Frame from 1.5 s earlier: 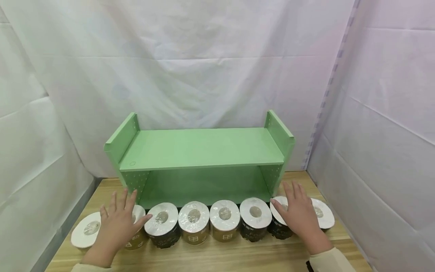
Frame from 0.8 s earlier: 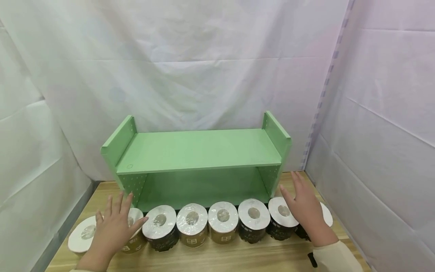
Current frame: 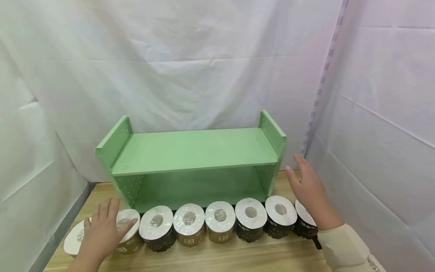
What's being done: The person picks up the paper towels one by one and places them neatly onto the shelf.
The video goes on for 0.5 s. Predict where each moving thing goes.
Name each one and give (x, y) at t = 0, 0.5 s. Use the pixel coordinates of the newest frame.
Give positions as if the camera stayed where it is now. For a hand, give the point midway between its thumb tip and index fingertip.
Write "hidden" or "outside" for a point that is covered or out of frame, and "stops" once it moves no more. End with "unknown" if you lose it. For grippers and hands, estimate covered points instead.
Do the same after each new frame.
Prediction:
left hand: (124, 208) (114, 208)
right hand: (293, 161) (293, 149)

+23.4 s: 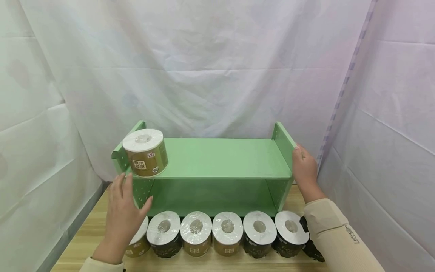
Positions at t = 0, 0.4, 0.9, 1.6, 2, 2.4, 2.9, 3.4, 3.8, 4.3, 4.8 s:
left hand: (138, 188) (138, 197) (137, 208) (132, 221) (129, 225) (127, 228) (125, 231) (122, 234) (124, 236) (126, 237) (126, 238)

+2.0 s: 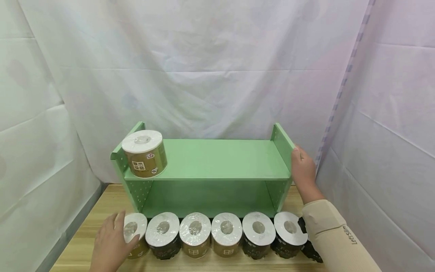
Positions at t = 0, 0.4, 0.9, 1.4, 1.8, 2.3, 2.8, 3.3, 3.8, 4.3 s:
left hand: (128, 226) (126, 229) (123, 232) (121, 235) (122, 237) (124, 239) stops

